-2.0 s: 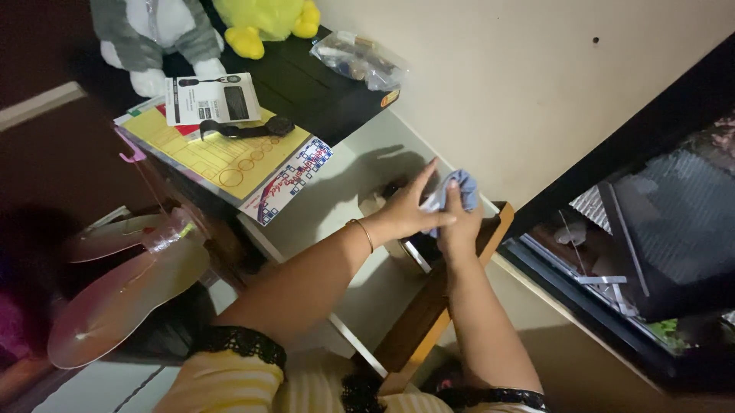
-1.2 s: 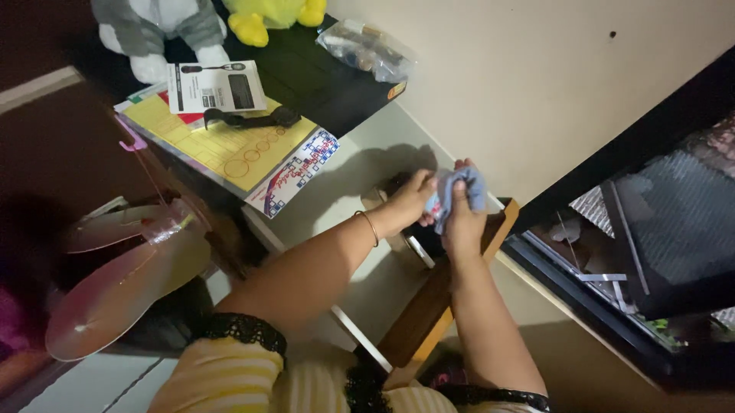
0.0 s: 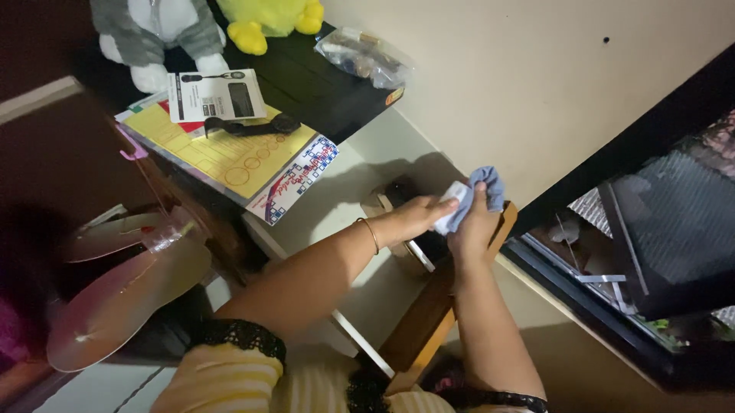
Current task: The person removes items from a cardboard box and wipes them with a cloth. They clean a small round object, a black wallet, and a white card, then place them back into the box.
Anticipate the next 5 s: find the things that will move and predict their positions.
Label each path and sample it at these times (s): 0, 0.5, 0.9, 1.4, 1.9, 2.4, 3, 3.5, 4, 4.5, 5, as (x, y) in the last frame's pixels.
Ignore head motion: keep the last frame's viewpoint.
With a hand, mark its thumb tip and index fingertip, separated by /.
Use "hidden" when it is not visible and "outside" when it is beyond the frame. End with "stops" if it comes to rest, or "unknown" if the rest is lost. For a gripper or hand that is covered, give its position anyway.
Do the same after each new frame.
light blue cloth: (481, 190) (438, 195) (487, 192) (459, 200) (482, 188) (470, 190) (428, 203) (451, 195) (455, 190) (455, 193) (471, 195)
small white plastic case: (450, 206) (434, 173) (444, 211) (438, 186) (444, 191) (436, 186) (428, 173) (428, 203) (431, 204) (431, 196) (432, 189)
left hand: (462, 203)/(458, 210) (437, 168)/(446, 170) (454, 192)/(455, 203) (436, 175)/(432, 185) (461, 201)/(453, 194) (446, 199)/(437, 181) (424, 163)/(426, 163) (442, 161)/(445, 181) (453, 169)/(457, 176) (452, 170)/(459, 180) (444, 173)/(437, 176)
right hand: (473, 175)/(478, 175) (430, 196)/(450, 165) (482, 172)/(479, 169) (422, 195)/(455, 168) (457, 173)/(477, 177) (456, 172)/(462, 172) (402, 205)/(425, 180) (450, 192)/(457, 176) (445, 187)/(456, 169) (443, 188)/(468, 169) (455, 189)/(473, 184)

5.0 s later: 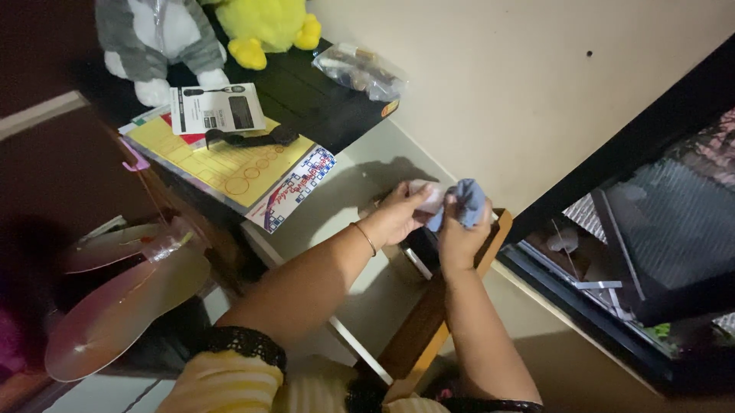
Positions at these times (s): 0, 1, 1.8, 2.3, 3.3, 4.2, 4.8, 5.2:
light blue cloth: (465, 202) (468, 198) (495, 218) (449, 198) (430, 195) (505, 224) (499, 217) (495, 217)
small white plastic case: (427, 197) (432, 224) (395, 177) (415, 191) (414, 185) (410, 196) (419, 230) (416, 246)
left hand: (439, 181)/(432, 184) (455, 218)/(455, 213) (398, 155)/(394, 160) (405, 155)/(425, 180) (412, 173)/(411, 179) (410, 194)/(401, 182) (412, 232)/(423, 224) (410, 244)/(421, 237)
right hand: (450, 196)/(467, 191) (458, 193)/(463, 188) (474, 217)/(488, 206) (454, 193)/(458, 180) (401, 183)/(413, 183) (503, 207)/(500, 217) (491, 197)/(496, 211) (484, 197)/(491, 209)

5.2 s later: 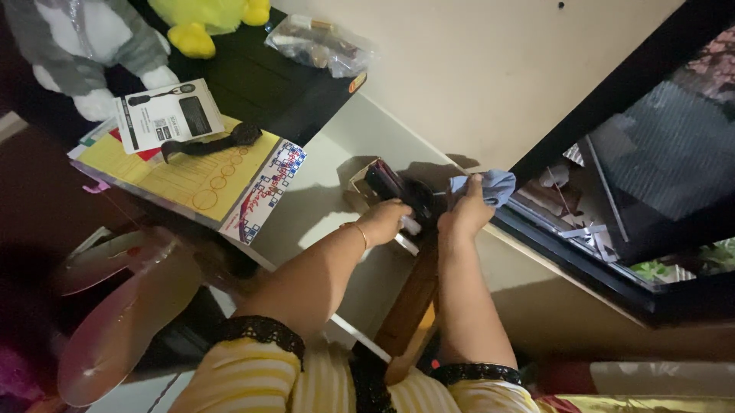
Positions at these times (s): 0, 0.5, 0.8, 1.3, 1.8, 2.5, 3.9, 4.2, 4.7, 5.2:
light blue cloth: (487, 188) (479, 183) (478, 184) (479, 185) (473, 183) (468, 180) (458, 174) stops
small white plastic case: (409, 225) (408, 219) (395, 213) hidden hidden hidden (384, 214) stops
black wristwatch: (219, 143) (219, 143) (219, 143) (219, 143) (219, 143) (219, 143) (219, 143) (231, 140) (202, 107) (377, 155)
left hand: (402, 223)/(412, 214) (403, 222)/(407, 212) (392, 211)/(394, 206) (386, 215)/(391, 215) (394, 215)/(397, 212) (400, 205)/(408, 184) (215, 138)/(213, 122) (238, 147)/(234, 127) (229, 117)/(209, 82) (386, 140)/(380, 133)
right hand: (474, 170)/(482, 180) (459, 165)/(472, 175) (464, 168)/(475, 173) (465, 170)/(475, 177) (449, 163)/(466, 175) (447, 171)/(473, 175) (441, 167)/(458, 167) stops

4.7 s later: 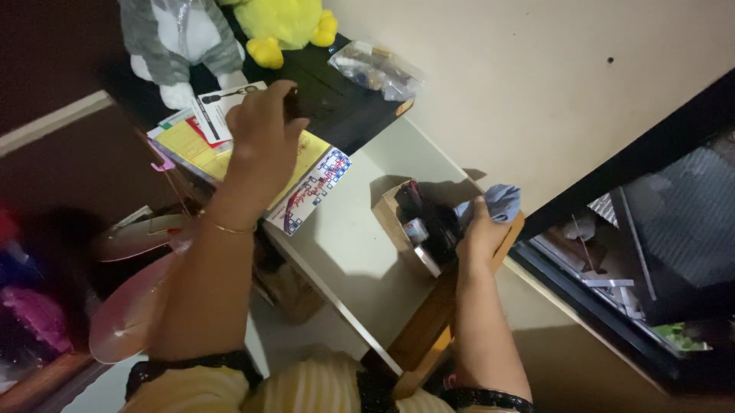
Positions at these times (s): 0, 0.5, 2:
light blue cloth: (496, 204) (495, 202) (472, 199)
black wristwatch: (291, 106) (429, 170) (442, 211)
left hand: (303, 118)/(294, 86) (437, 158)/(430, 152) (436, 217)/(449, 209)
right hand: (479, 192)/(493, 193) (479, 192)/(489, 196) (463, 195)/(468, 190)

